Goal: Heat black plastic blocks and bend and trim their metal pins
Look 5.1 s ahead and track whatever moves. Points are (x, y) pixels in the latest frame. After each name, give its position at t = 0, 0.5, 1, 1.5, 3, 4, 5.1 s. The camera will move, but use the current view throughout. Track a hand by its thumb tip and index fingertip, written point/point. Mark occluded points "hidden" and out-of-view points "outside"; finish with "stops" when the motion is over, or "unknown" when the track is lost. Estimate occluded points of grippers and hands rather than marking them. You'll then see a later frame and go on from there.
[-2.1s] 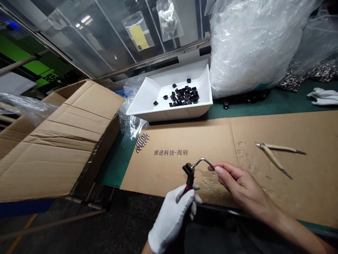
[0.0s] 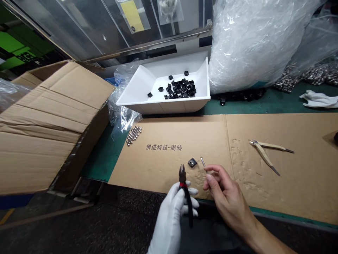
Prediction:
black and red handled pliers: (184, 187) (217, 194) (219, 214) (225, 215) (201, 171) (237, 182) (221, 178)
silver hex key: (206, 171) (206, 173) (179, 165) (187, 169) (179, 170) (209, 167) (204, 161)
black plastic block: (192, 163) (192, 163) (192, 163) (192, 163) (191, 163) (220, 170) (215, 163)
small metal pin: (192, 162) (192, 162) (192, 162) (192, 162) (186, 163) (215, 168) (210, 161)
left hand: (184, 189)/(191, 184) (203, 190)/(204, 180) (187, 172)/(190, 177) (191, 174)/(193, 176) (179, 175)/(186, 181) (208, 169)/(211, 185) (202, 165)/(207, 176)
right hand: (208, 177)/(203, 173) (221, 196)/(208, 184) (227, 208)/(208, 204) (234, 216)/(214, 207) (201, 179)/(201, 172) (245, 201)/(238, 197) (220, 197)/(219, 188)

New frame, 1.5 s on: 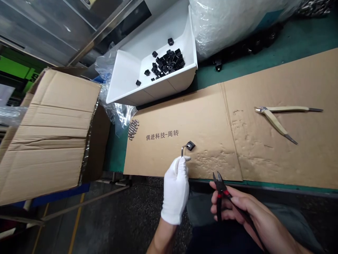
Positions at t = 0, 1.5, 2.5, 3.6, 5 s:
black and red handled pliers: (223, 194) (197, 154) (234, 161) (217, 159) (244, 159)
silver hex key: (182, 154) (175, 156) (202, 150) (199, 144) (212, 145)
black plastic block: (191, 145) (189, 146) (218, 150) (212, 143) (226, 149)
small metal pin: (190, 145) (183, 148) (212, 149) (207, 142) (220, 146)
left hand: (184, 160)/(189, 160) (176, 161)/(183, 165) (201, 152)/(207, 167) (196, 148)/(203, 159) (211, 150)/(208, 150)
right hand: (232, 194)/(212, 187) (197, 161)/(198, 154) (243, 181)/(235, 177) (216, 179)/(215, 169) (251, 169)/(249, 172)

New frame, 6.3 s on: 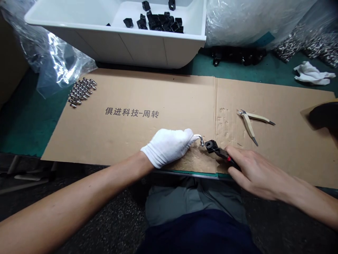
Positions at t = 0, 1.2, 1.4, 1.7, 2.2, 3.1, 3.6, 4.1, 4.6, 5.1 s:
black and red handled pliers: (228, 158) (194, 4) (192, 15) (220, 80) (232, 139) (229, 152) (223, 151) (223, 149) (223, 149) (227, 145)
silver hex key: (194, 137) (189, 122) (188, 120) (192, 121) (193, 127) (193, 146) (199, 152) (199, 150) (199, 150) (191, 133)
black plastic block: (211, 146) outside hidden hidden hidden hidden hidden hidden hidden hidden
small metal pin: (202, 143) (189, 127) (186, 124) (192, 123) (208, 140) (208, 140) (209, 144) (208, 143) (210, 143) (217, 128)
right hand: (232, 167)/(234, 168) (192, 25)/(197, 29) (182, 26)/(189, 21) (220, 89)/(219, 90) (236, 150)/(233, 145) (235, 159)/(233, 155) (231, 155)/(229, 154) (232, 152)/(229, 153) (235, 151)/(229, 150) (226, 149)/(223, 150)

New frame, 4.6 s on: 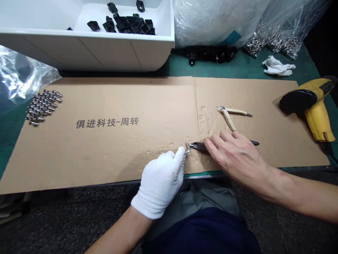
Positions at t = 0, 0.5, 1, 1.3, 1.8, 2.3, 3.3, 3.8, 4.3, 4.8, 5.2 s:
black and red handled pliers: (207, 147) (209, 144) (190, 134) (180, 132) (181, 173) (178, 172) (174, 172) stops
silver hex key: (186, 152) (175, 136) (164, 139) stops
cream handled cutters: (230, 115) (230, 115) (230, 115) (230, 115) (232, 114) (195, 156) (191, 151) stops
small metal pin: (190, 145) (194, 129) (207, 101) (189, 108) (179, 149) (167, 151) (148, 156) stops
left hand: (179, 159)/(182, 149) (175, 142)/(172, 130) (198, 149)/(185, 124) (192, 132)/(189, 126) (173, 165)/(194, 182) (176, 167)/(190, 182) (174, 168)/(180, 181) (172, 167)/(180, 177) stops
right hand: (218, 148)/(213, 148) (209, 148)/(207, 149) (193, 122)/(180, 133) (187, 138)/(184, 129) (231, 121)/(231, 114) (194, 159)/(191, 156) (187, 157)/(194, 153) (190, 163)/(192, 152) (190, 162)/(188, 149) stops

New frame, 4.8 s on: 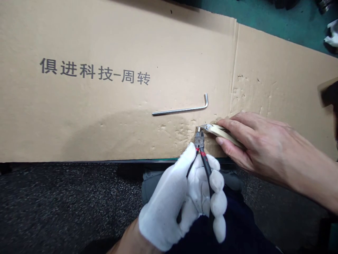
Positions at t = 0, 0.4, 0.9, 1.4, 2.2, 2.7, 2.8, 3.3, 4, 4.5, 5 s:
cream handled cutters: (222, 133) (223, 133) (218, 131) (217, 126) (216, 127) (219, 114) (219, 121) (217, 128) (216, 128) (216, 128) (218, 125)
left hand: (195, 148)/(220, 165) (196, 149)/(220, 164) (195, 147)/(220, 167) (195, 144)/(214, 169) (196, 145)/(206, 175) (199, 145)/(211, 171) (199, 144)/(211, 170) (197, 145)/(210, 166) stops
right hand: (222, 142)/(215, 126) (222, 143)/(216, 127) (222, 139)/(226, 136) (224, 134)/(228, 132) (223, 137)/(227, 135) (222, 124)/(217, 119) (222, 128)/(216, 122) (221, 137)/(213, 127) (220, 137)/(210, 128) (220, 134)/(216, 134) (220, 132)/(216, 136)

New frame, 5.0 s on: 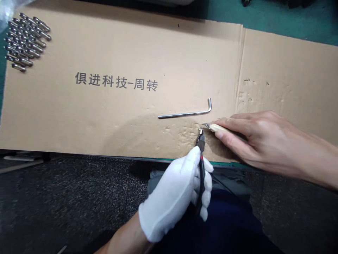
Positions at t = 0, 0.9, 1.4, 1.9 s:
cream handled cutters: (219, 129) (214, 132) (213, 131) (212, 130)
right hand: (220, 137)/(218, 140) (215, 134)/(221, 147) (214, 131)/(221, 148) (218, 133)/(232, 152)

